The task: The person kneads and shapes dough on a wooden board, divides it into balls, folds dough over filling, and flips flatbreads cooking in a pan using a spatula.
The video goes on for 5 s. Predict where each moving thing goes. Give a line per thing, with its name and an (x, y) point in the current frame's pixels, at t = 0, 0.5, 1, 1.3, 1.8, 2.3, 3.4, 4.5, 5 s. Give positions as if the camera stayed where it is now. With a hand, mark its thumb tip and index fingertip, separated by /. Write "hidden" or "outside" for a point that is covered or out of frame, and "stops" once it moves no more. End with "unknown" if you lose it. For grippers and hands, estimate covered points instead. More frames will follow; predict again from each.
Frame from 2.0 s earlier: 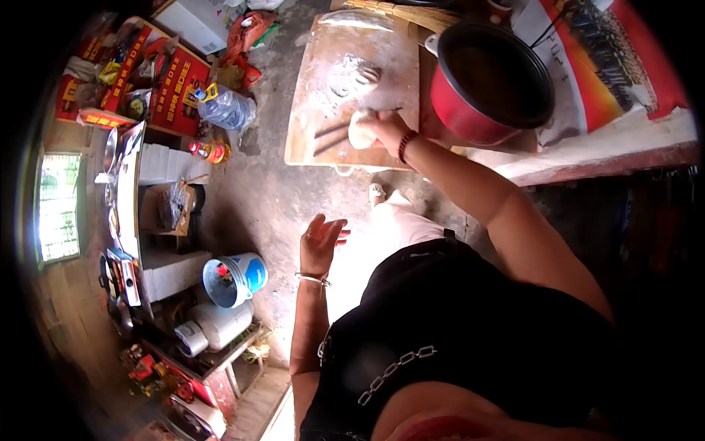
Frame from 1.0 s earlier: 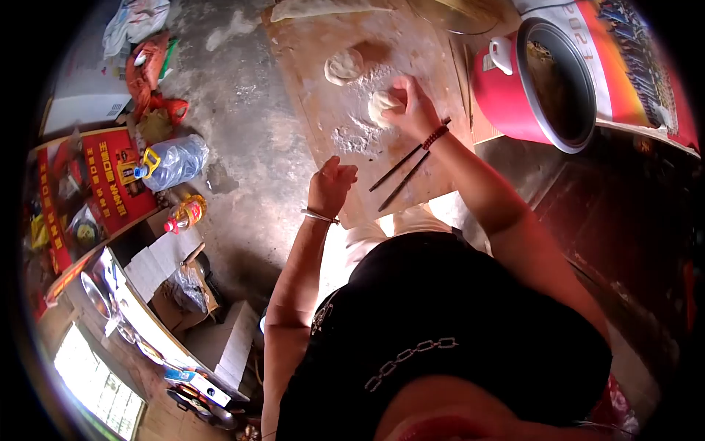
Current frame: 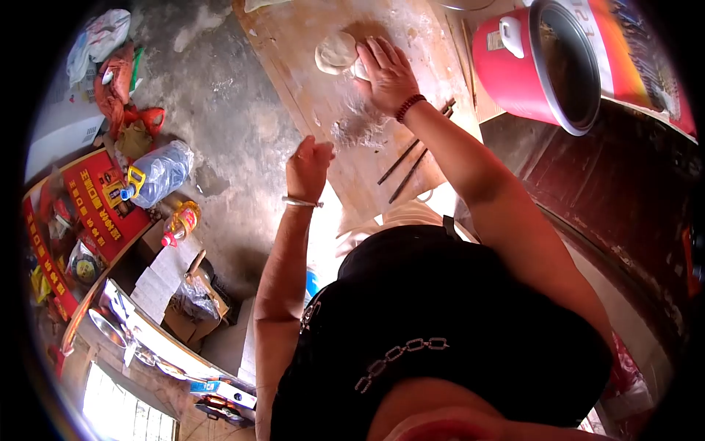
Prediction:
round dough ball: (363, 67) (385, 72) (405, 77) (405, 77) (405, 77) hidden hidden hidden hidden
metal spatula with wooden handle: hidden hidden hidden (186, 379) (186, 379) (186, 379) (195, 423) (193, 428) (187, 421)
left hand: (326, 144)/(325, 149) (331, 60)/(320, 60) (288, 228)/(277, 225) (300, 300)/(293, 298) (283, 370)/(285, 370) (247, 405)/(247, 403) (243, 422)/(243, 421) (232, 416)/(232, 415) (223, 418)/(222, 416)
right hand: (359, 79)/(365, 47) (333, 47)/(332, 22) (331, 8)/(325, 3) (331, 6)/(327, 7) (205, 280)/(198, 274) (197, 378)/(197, 375) (183, 421)/(181, 422) (182, 427)/(180, 426) (175, 420)/(173, 420)

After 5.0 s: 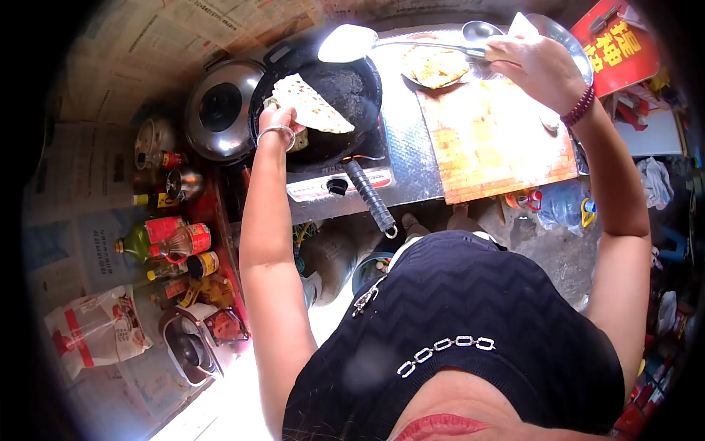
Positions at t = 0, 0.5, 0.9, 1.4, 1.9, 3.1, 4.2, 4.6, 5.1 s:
metal spatula with wooden handle: (416, 43) (459, 41) (387, 76) (344, 112) (352, 103) (352, 86) (339, 125) (346, 129) (474, 112)
browned half-moon flatbread: (308, 107) (337, 93) stops
small greenish flatbread piece: (298, 140) (292, 118) (283, 124) (275, 127) (280, 123) (299, 115) (288, 122) (301, 129) (293, 125)
left hand: (293, 110)/(293, 104) (292, 104)/(274, 97) (249, 181)/(250, 181) (260, 228)/(253, 222) (267, 210)/(264, 204) (248, 154)/(253, 134) (323, 242)/(320, 234) (334, 238)/(325, 231) (350, 242)/(337, 233)
right hand: (499, 63)/(494, 42) (533, 83)/(531, 62) (449, 79)/(437, 67) (400, 99)/(393, 92) (398, 101)/(389, 93) (397, 77)/(390, 74) (399, 131)/(387, 121) (422, 147)/(414, 131) (508, 165)/(517, 159)

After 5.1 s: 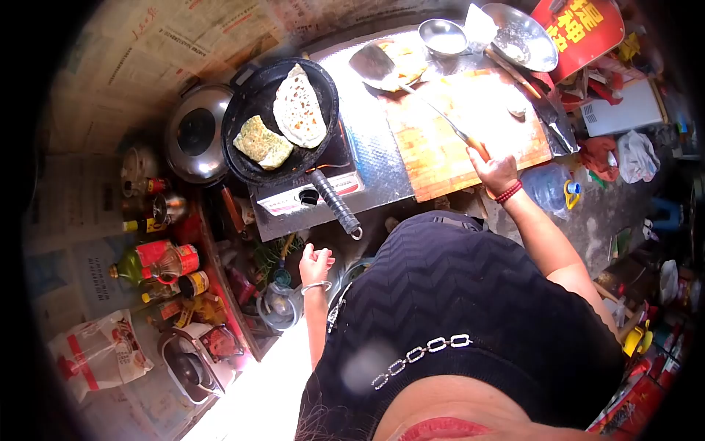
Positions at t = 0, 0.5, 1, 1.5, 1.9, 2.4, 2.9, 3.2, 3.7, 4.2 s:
metal spatula with wooden handle: (432, 108) (427, 141) (424, 133) (421, 134) (411, 136) stops
left hand: (325, 249)/(313, 242) (344, 257)/(328, 249) (352, 268)/(337, 263) (345, 261)/(333, 256) (310, 203)/(315, 210) (308, 198)/(313, 205) (309, 199)/(312, 203) (310, 199)/(313, 203) stops
right hand: (469, 155)/(479, 148) (470, 163)/(477, 159) (472, 160)/(475, 151) (450, 157)/(449, 143) (408, 174)/(398, 160) (425, 172)/(418, 162) (427, 173)/(419, 162) (429, 176)/(420, 165) (425, 177)/(417, 167) (420, 183)/(412, 171)

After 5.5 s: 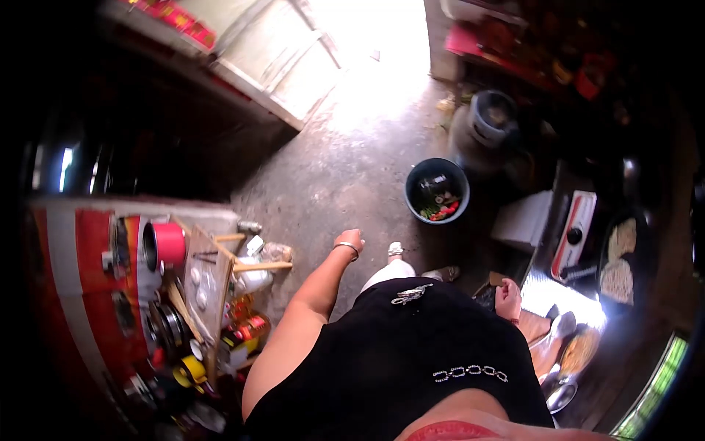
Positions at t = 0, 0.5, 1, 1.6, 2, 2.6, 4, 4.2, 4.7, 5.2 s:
raw folded half-moon dough: hidden (201, 325) (201, 325) (201, 325) (201, 325) (203, 324) (207, 328) (201, 325) (251, 308) (407, 361)
left hand: (362, 242)/(357, 238) (276, 291)/(275, 292) (278, 320)/(280, 323) (259, 331)/(264, 333) (212, 340)/(213, 343) (207, 338)/(211, 342) (206, 336)/(207, 331) (198, 332)/(202, 327) (238, 311)/(247, 304) (389, 359)/(403, 359)
right hand: (499, 288)/(505, 280) (356, 212)/(355, 204) (264, 208)/(262, 205) (203, 277)/(201, 275) (194, 303)/(192, 298) (189, 309)/(192, 305) (188, 318)/(191, 317) (181, 308)/(185, 307) (248, 304)/(255, 296) (425, 391)/(430, 387)

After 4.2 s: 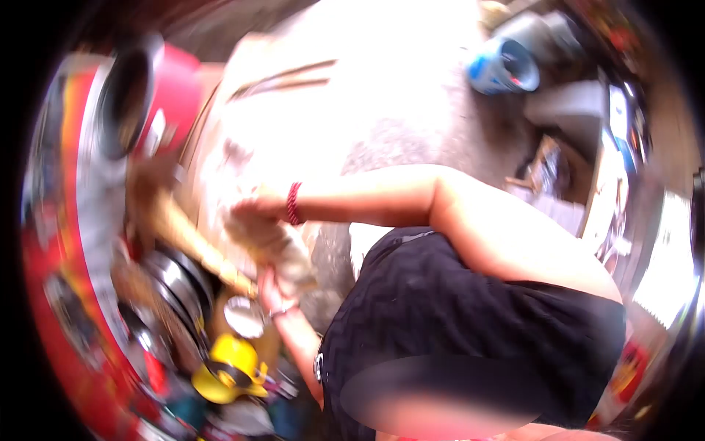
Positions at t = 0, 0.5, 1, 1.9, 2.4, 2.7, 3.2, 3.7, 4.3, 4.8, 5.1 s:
raw folded half-moon dough: (272, 245) (507, 122) (600, 173) (606, 215) stops
small lumpy dough ball: hidden hidden hidden (608, 264) (601, 261) (605, 269) (616, 211) (614, 195) (610, 181) (588, 169) (495, 180)
small smooth dough ball: hidden (598, 236) (598, 236) (598, 236) (598, 236) (598, 236) (598, 236) (598, 236) (593, 235) (598, 202) (563, 139)
left hand: (266, 265)/(269, 251) (500, 121)/(496, 113) (604, 162)/(602, 165) (600, 191)/(594, 185) (590, 170)/(582, 159) (591, 168)/(582, 156) (620, 200)/(617, 206) (617, 181)/(615, 195) (611, 165)/(613, 178) (591, 152)/(591, 159) (496, 171)/(495, 164)
right hand: (232, 210)/(236, 208) (558, 96)/(542, 92) (619, 188)/(618, 185) (613, 263)/(612, 264) (606, 260)/(606, 262) (613, 269)/(612, 272) (629, 237)/(630, 233) (619, 242)/(618, 245) (599, 232)/(601, 233) (609, 203)/(605, 192) (578, 135)/(566, 128)

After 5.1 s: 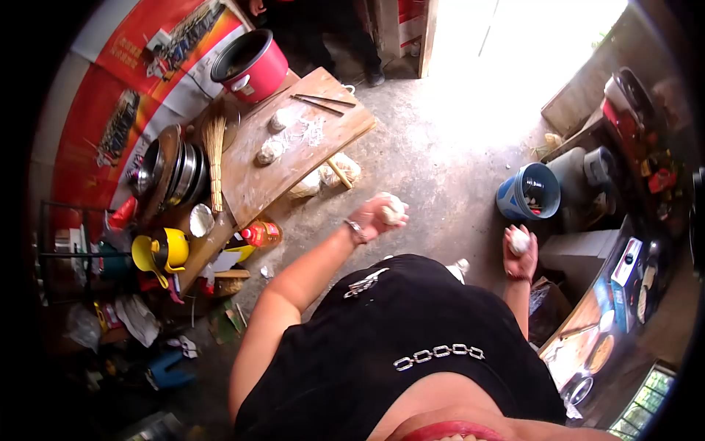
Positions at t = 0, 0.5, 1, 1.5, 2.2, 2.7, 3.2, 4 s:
small lumpy dough ball: (391, 209) (285, 186) (244, 182) (236, 182) stops
small smooth dough ball: (519, 240) (350, 142) (301, 125) (292, 126) (294, 124) (295, 125) (305, 125) (295, 124)
left hand: (390, 198)/(399, 199) (284, 180)/(281, 178) (250, 182)/(241, 181) (218, 184)/(208, 179) (203, 217)/(191, 223) (211, 221)/(208, 218) (211, 220)/(212, 219) (269, 156)/(270, 153)
right hand: (533, 236)/(522, 227) (337, 140)/(338, 137) (298, 132)/(292, 121) (286, 135)/(286, 117) (292, 135)/(294, 119) (292, 139)/(293, 123) (300, 138)/(305, 127) (289, 133)/(289, 116)

